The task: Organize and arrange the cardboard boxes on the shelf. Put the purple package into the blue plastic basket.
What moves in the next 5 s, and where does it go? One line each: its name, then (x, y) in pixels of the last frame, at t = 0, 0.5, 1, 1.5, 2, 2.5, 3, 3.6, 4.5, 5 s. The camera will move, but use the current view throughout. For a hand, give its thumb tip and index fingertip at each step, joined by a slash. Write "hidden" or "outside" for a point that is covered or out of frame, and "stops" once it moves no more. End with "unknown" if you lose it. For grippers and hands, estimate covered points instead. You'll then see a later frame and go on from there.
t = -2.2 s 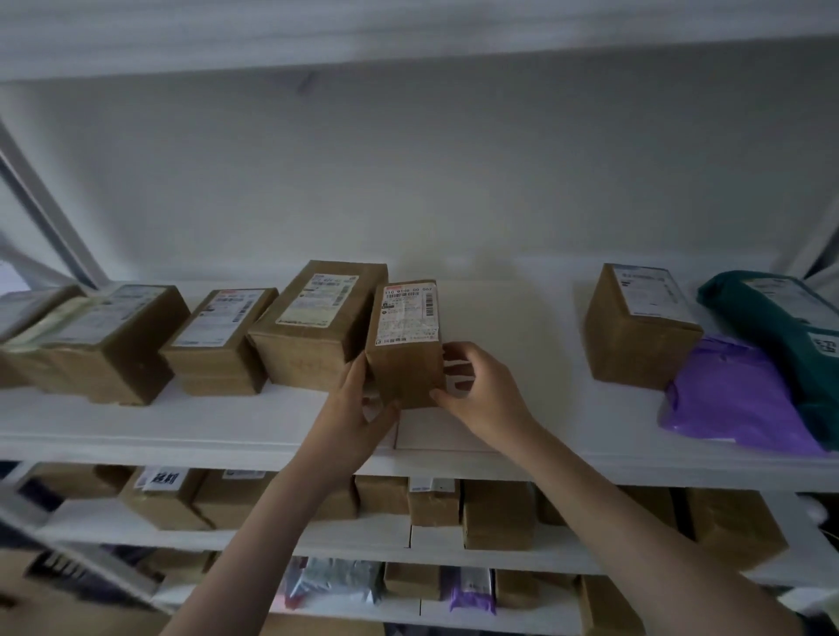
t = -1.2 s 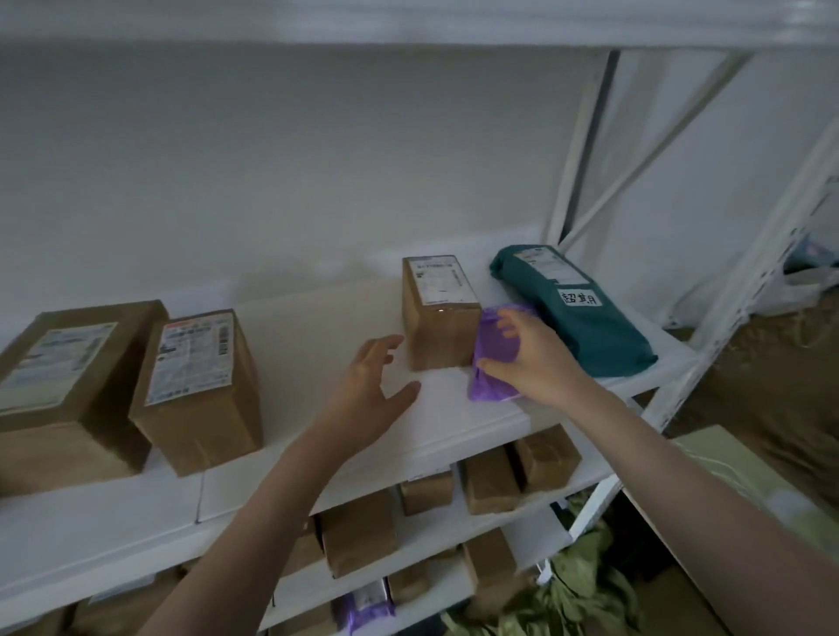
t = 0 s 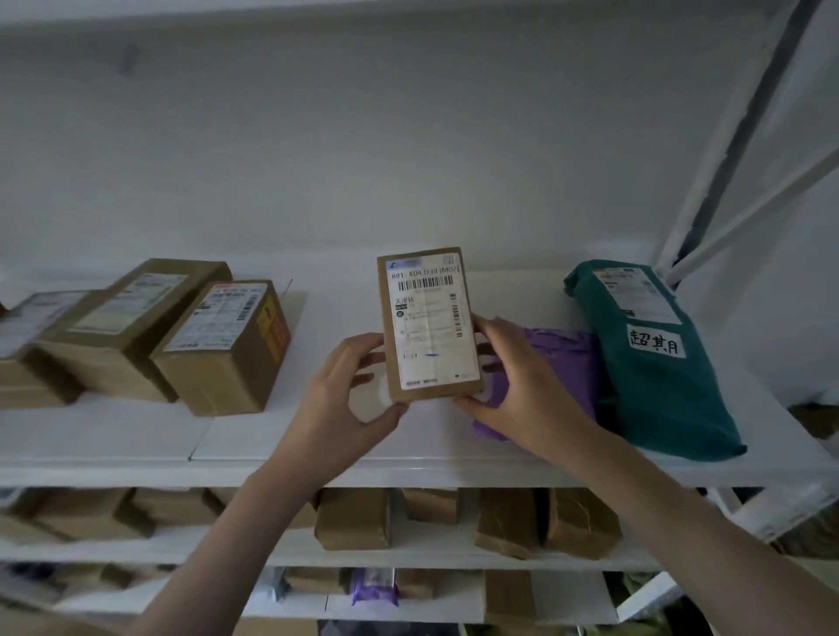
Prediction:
narrow taped cardboard box: (429, 324) (375, 332) (336, 314) stops
purple package: (551, 374) (551, 374) (551, 374) (551, 374) (534, 375) (521, 368) (493, 340) (384, 348) (448, 357) (455, 346)
left hand: (409, 403)/(392, 336) (362, 387)/(344, 323) (314, 369)/(301, 364) (434, 404)/(427, 375) (486, 401)/(490, 381) (460, 390)/(464, 385) (463, 387)/(462, 364) (323, 382)/(328, 362) (398, 375)/(396, 372) (420, 379)/(420, 361)
right hand: (449, 394)/(463, 319) (386, 384)/(395, 313) (363, 364)/(376, 314) (570, 411)/(585, 401) (545, 427)/(570, 426) (572, 403)/(580, 406) (523, 370)/(530, 344) (392, 359)/(389, 333) (545, 373)/(536, 359) (484, 376)/(494, 368)

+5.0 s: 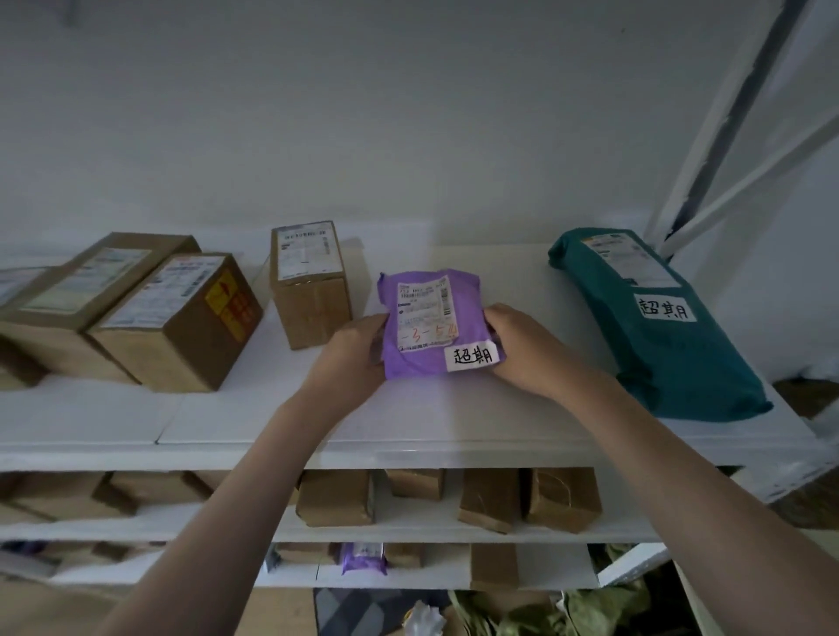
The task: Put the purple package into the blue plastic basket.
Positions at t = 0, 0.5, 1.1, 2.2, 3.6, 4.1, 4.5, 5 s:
purple package: (435, 324) (371, 319) (2, 515) outside outside outside outside outside
left hand: (398, 358)/(398, 339) (340, 398)/(312, 322) outside outside outside outside outside outside
right hand: (465, 355)/(476, 346) (406, 408)/(412, 336) (1, 630)/(4, 537) outside outside outside outside outside

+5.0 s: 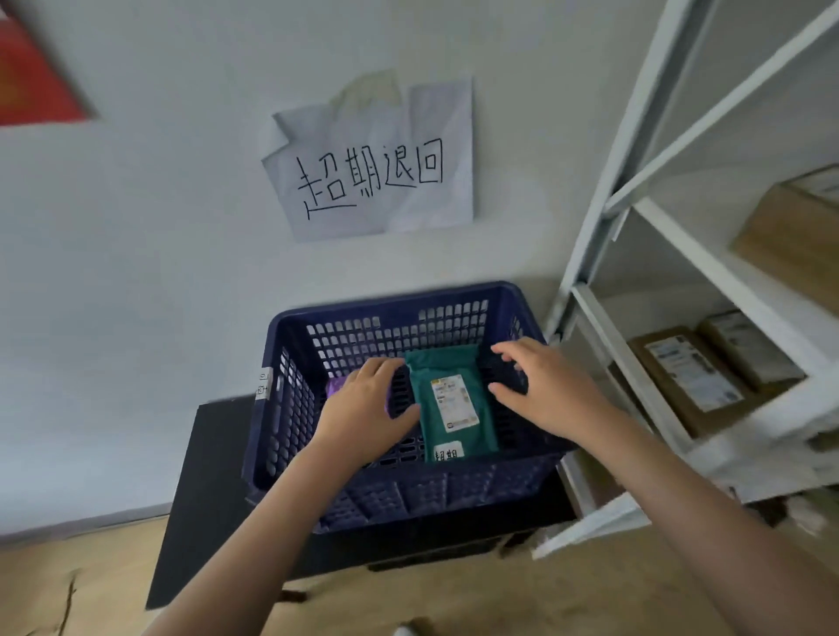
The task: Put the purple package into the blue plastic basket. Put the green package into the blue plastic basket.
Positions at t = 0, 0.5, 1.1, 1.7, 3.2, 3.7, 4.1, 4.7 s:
left hand: (422, 400)/(404, 353) (751, 540)/(689, 446) outside outside outside outside outside outside
right hand: (488, 382)/(491, 343) outside outside outside outside outside outside outside

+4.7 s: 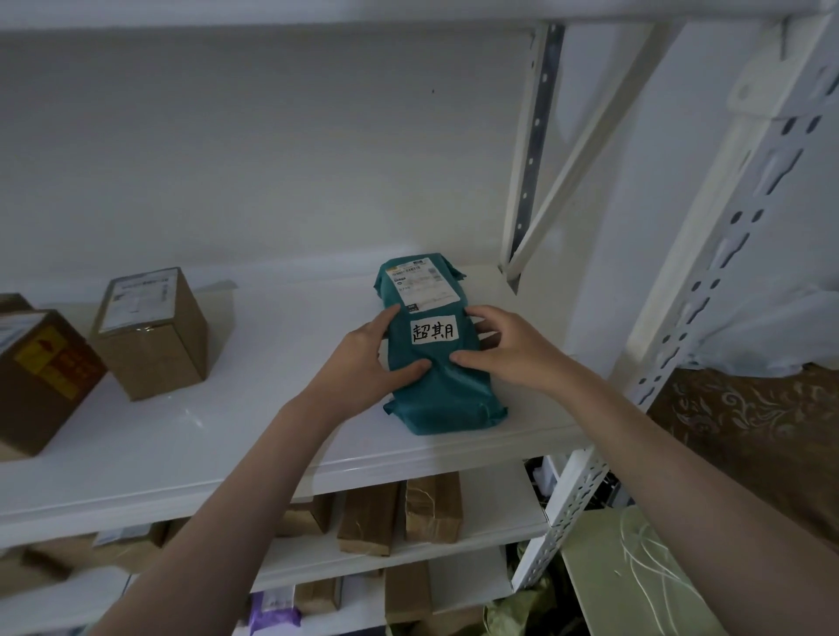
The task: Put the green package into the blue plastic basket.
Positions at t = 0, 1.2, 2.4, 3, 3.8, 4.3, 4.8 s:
long green package: (435, 344) outside outside outside outside outside outside
left hand: (429, 361)/(401, 300) outside outside outside outside outside outside
right hand: (450, 357)/(458, 310) outside outside outside outside outside outside

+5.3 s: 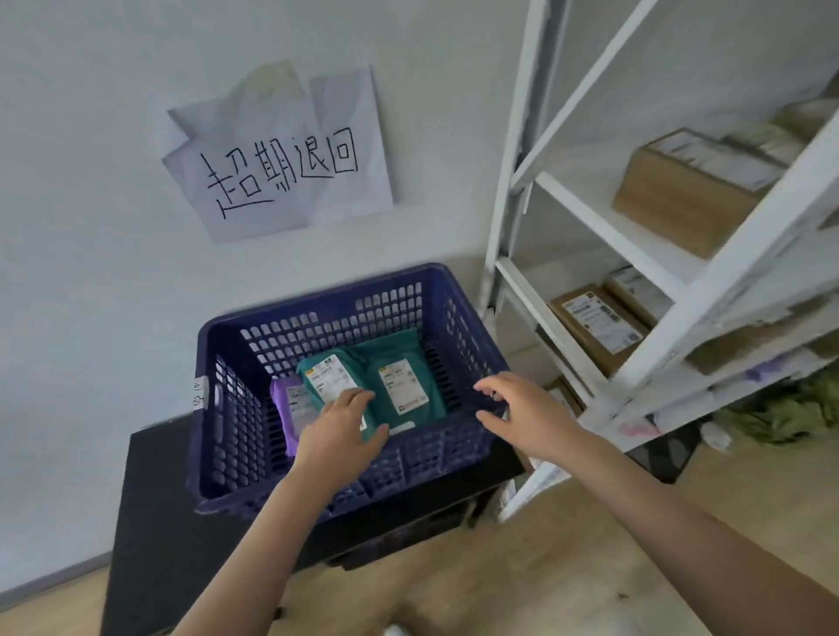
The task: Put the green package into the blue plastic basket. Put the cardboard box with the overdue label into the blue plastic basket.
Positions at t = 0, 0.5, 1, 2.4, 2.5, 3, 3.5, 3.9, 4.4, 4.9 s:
wide cardboard box with white label: (599, 324) (599, 324) (599, 324) (599, 324) (599, 324) (659, 377) (732, 390) (748, 401) (662, 382) (661, 362)
left hand: (388, 421)/(373, 388) (592, 509)/(569, 465) (695, 471)/(656, 431) (691, 436)/(664, 428) (701, 438)/(654, 419) (704, 425)/(660, 381) (776, 470)/(730, 410) (782, 480)/(738, 421) (681, 446)/(652, 407) (651, 388)/(637, 393)
right hand: (477, 411)/(473, 384) (739, 500)/(721, 463) (751, 439)/(735, 414) (731, 400)/(728, 385) (732, 404)/(709, 380) (730, 405)/(701, 355) (813, 448)/(789, 378) (812, 462)/(778, 394) (707, 420)/(676, 379) (701, 384)/(676, 353)

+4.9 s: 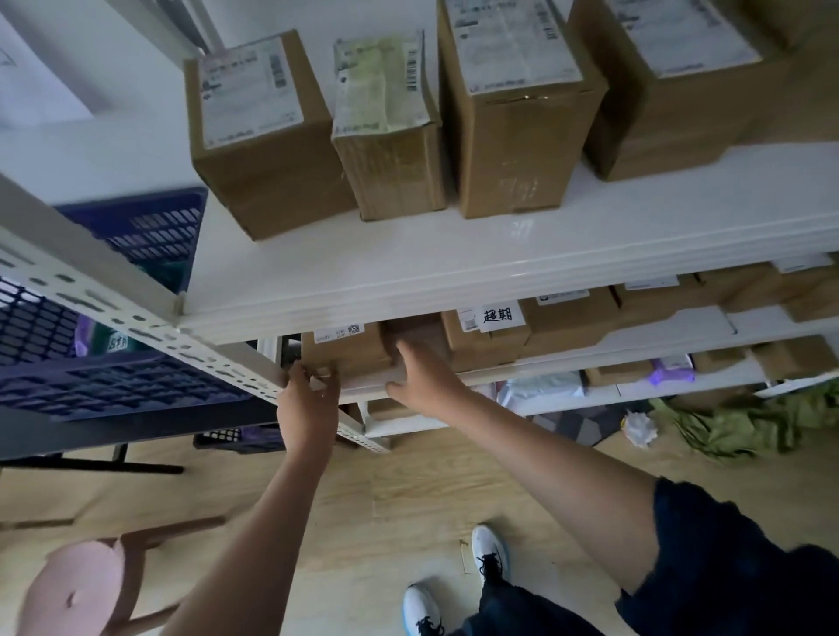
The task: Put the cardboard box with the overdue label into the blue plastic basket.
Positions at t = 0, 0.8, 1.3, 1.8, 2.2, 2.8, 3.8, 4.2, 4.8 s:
small cardboard box with white label: (413, 328) (413, 328) (419, 326) (410, 355) (407, 355) (416, 370) (430, 326) hidden hidden
cardboard box with overdue label: (485, 333) (485, 333) (485, 333) (485, 333) (485, 333) (485, 333) (485, 333) (485, 333) (507, 312)
left hand: (331, 374)/(319, 376) (404, 361)/(394, 345) (415, 338)/(405, 330) (399, 404)/(393, 378) (399, 404)/(385, 366) (404, 434)/(391, 386) (423, 377)/(417, 362) (470, 312)/(453, 300) (485, 306)/(463, 308)
right hand: (388, 383)/(398, 340) (437, 347)/(454, 310) (428, 332)/(428, 320) (445, 401)/(450, 357) (434, 397)/(441, 335) (440, 431)/(443, 363) (489, 353)/(489, 320) (552, 295)/(560, 280) (530, 297)/(538, 289)

